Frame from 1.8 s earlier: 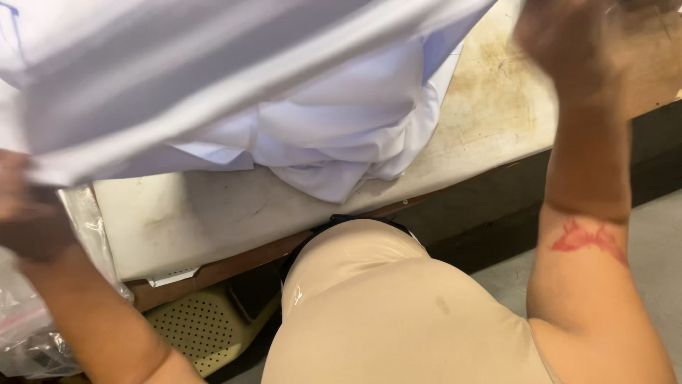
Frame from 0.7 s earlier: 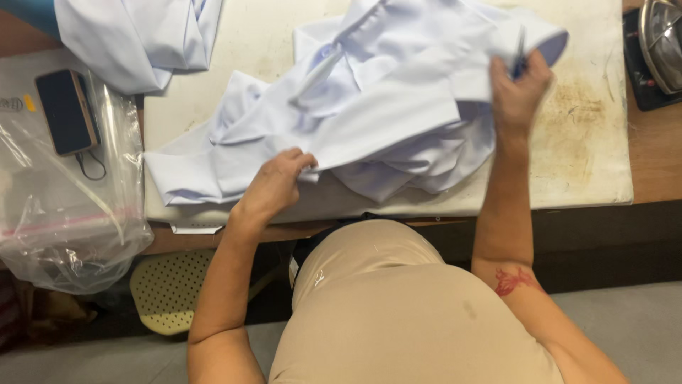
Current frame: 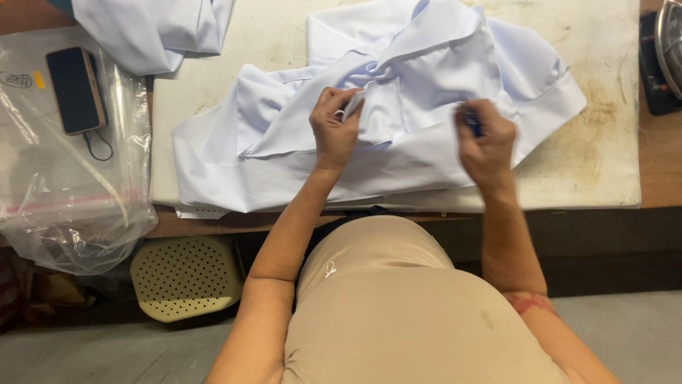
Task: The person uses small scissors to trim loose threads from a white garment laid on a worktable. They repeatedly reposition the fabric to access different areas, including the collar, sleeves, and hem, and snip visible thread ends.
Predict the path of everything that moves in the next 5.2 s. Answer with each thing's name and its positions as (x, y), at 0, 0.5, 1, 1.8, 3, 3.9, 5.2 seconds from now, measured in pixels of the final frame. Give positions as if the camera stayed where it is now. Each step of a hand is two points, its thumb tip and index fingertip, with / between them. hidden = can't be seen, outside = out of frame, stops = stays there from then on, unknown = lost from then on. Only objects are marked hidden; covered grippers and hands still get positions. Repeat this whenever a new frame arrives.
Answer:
white shirt: (378, 112) (376, 115) (374, 116) (370, 118) (371, 115) (365, 117) (373, 119)
small blue-handled thread snips: (471, 119) (424, 118) (430, 135) (414, 126) (404, 142) (443, 123) (404, 124)
left hand: (360, 104)/(358, 90) (399, 137)/(405, 102) (401, 130)/(404, 119) (393, 143)/(385, 128) (388, 142)/(390, 128) (328, 147)/(328, 122) (383, 124)/(383, 111)
right hand: (459, 111)/(462, 113) (400, 123)/(400, 119) (421, 133)/(427, 134) (400, 129)/(394, 130) (392, 140)/(403, 138) (433, 118)/(433, 119) (389, 124)/(396, 122)

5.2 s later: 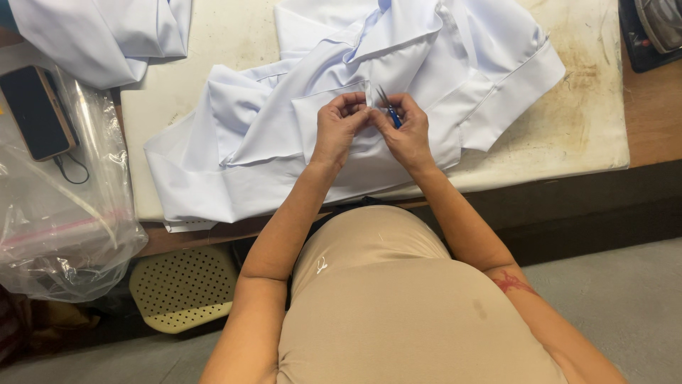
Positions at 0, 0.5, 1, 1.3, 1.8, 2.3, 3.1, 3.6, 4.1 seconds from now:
small blue-handled thread snips: (389, 108) (403, 97) (442, 95) (548, 92) (400, 128) (417, 124) (442, 119) (422, 93) (637, 141)
left hand: (368, 110)/(367, 97) (371, 107)/(354, 89) (369, 102)/(376, 95) (373, 107)/(376, 92) (361, 115)/(362, 92) (391, 129)/(391, 109) (402, 87)/(398, 79) (388, 85)/(389, 83) (393, 130)/(392, 121)
right hand: (374, 110)/(381, 107) (387, 98)/(387, 104) (427, 102)/(423, 111) (522, 76)/(512, 80) (397, 129)/(398, 123) outside (433, 116)/(439, 114) (416, 97)/(428, 96) (624, 115)/(613, 117)

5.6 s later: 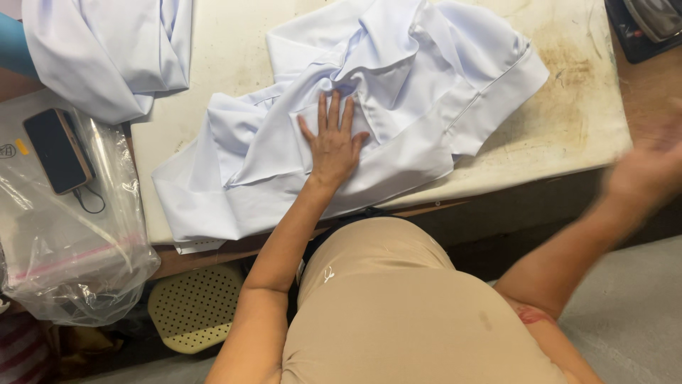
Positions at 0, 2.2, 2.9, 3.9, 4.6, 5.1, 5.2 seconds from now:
white shirt: (352, 117) (291, 39) (377, 57) (352, 76) (341, 100) (390, 80) (397, 80)
small blue-handled thread snips: hidden hidden (419, 145) (364, 109) (261, 193) (468, 124) (531, 116)
left hand: (366, 131)/(350, 97) outside (203, 147)/(219, 119) (168, 238)/(169, 237) (215, 213)/(198, 219) (287, 169)/(264, 145) (319, 149)/(294, 120)

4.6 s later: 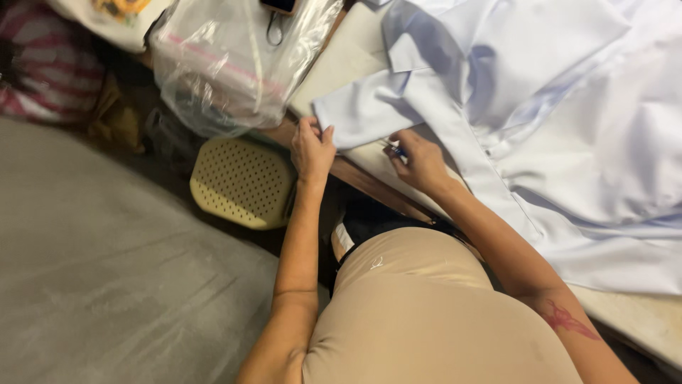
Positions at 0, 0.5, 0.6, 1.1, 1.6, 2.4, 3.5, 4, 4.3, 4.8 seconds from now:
white shirt: (533, 139) (572, 158) (578, 162) (554, 99) (564, 100) (566, 103) (536, 134) stops
small blue-handled thread snips: (396, 150) (604, 243) (659, 281) outside outside (664, 249) (552, 163) (496, 165) (488, 167) (487, 164)
left hand: (333, 131)/(317, 124) (421, 149)/(417, 116) (462, 158)/(462, 119) (395, 64)/(383, 33) (452, 79)/(457, 56) (405, 111)/(408, 84) (471, 172)/(459, 145) (464, 153)/(460, 155) stops
right hand: (388, 151)/(392, 140) (600, 232)/(605, 232) (661, 265)/(663, 269) outside outside (633, 244)/(659, 244) (544, 161)/(533, 158) (488, 170)/(503, 162) (482, 170)/(491, 165) (481, 165)/(489, 161)

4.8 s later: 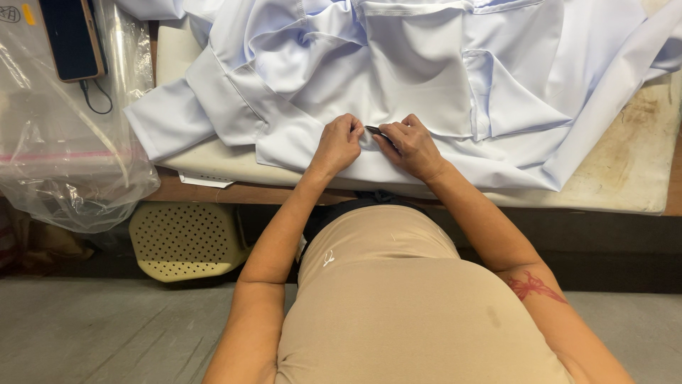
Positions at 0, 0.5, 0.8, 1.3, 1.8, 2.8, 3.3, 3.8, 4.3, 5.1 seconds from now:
white shirt: (410, 85) (412, 83) (412, 83) (404, 90) (393, 92) (413, 84) (395, 64) (401, 91) (396, 90) (406, 88)
small blue-handled thread snips: (380, 134) (380, 134) (380, 134) (475, 113) (572, 125) hidden hidden hidden hidden (405, 107)
left hand: (360, 128)/(358, 132) (361, 127)/(359, 131) (360, 128)/(357, 131) (236, 140)/(215, 111) (289, 129)/(283, 95) (366, 187)/(396, 173) (251, 135)/(258, 130) (252, 160)/(258, 151) (349, 193)/(369, 168) (232, 109)/(223, 73)
right hand: (376, 137)/(380, 131) (376, 139)/(380, 132) (375, 137)/(378, 129) (462, 109)/(475, 103) (555, 123)/(577, 125) (601, 35)/(624, 38) (643, 77)/(674, 79) (586, 136)/(592, 128) (597, 155)/(598, 144) (392, 105)/(390, 103)

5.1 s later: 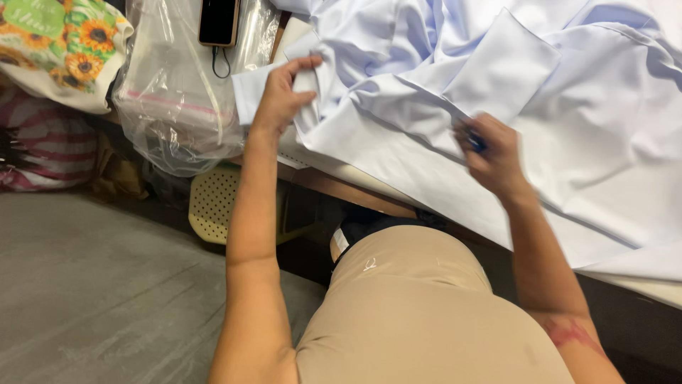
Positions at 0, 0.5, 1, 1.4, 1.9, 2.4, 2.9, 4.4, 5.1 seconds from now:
white shirt: (480, 123) (495, 129) (474, 120) (465, 116) (470, 121) (470, 117) (476, 118) (477, 117) (479, 123)
small blue-handled thread snips: (474, 139) (414, 95) (416, 121) (405, 93) (428, 93) (405, 127) (525, 91) (429, 104) (434, 125)
left hand: (316, 95)/(320, 63) (365, 128)/(363, 87) (367, 124)/(360, 89) (357, 124)/(350, 82) (358, 120)/(345, 81) (367, 126)/(357, 83) (367, 130)/(367, 89) (397, 128)/(388, 113) (393, 134)/(401, 108)
right hand: (463, 134)/(461, 131) (392, 107)/(393, 103) (390, 111)/(396, 103) (385, 102)/(387, 107) (407, 100)/(409, 108) (389, 126)/(377, 107) (492, 102)/(502, 117) (408, 116)/(411, 117) (427, 126)/(426, 129)

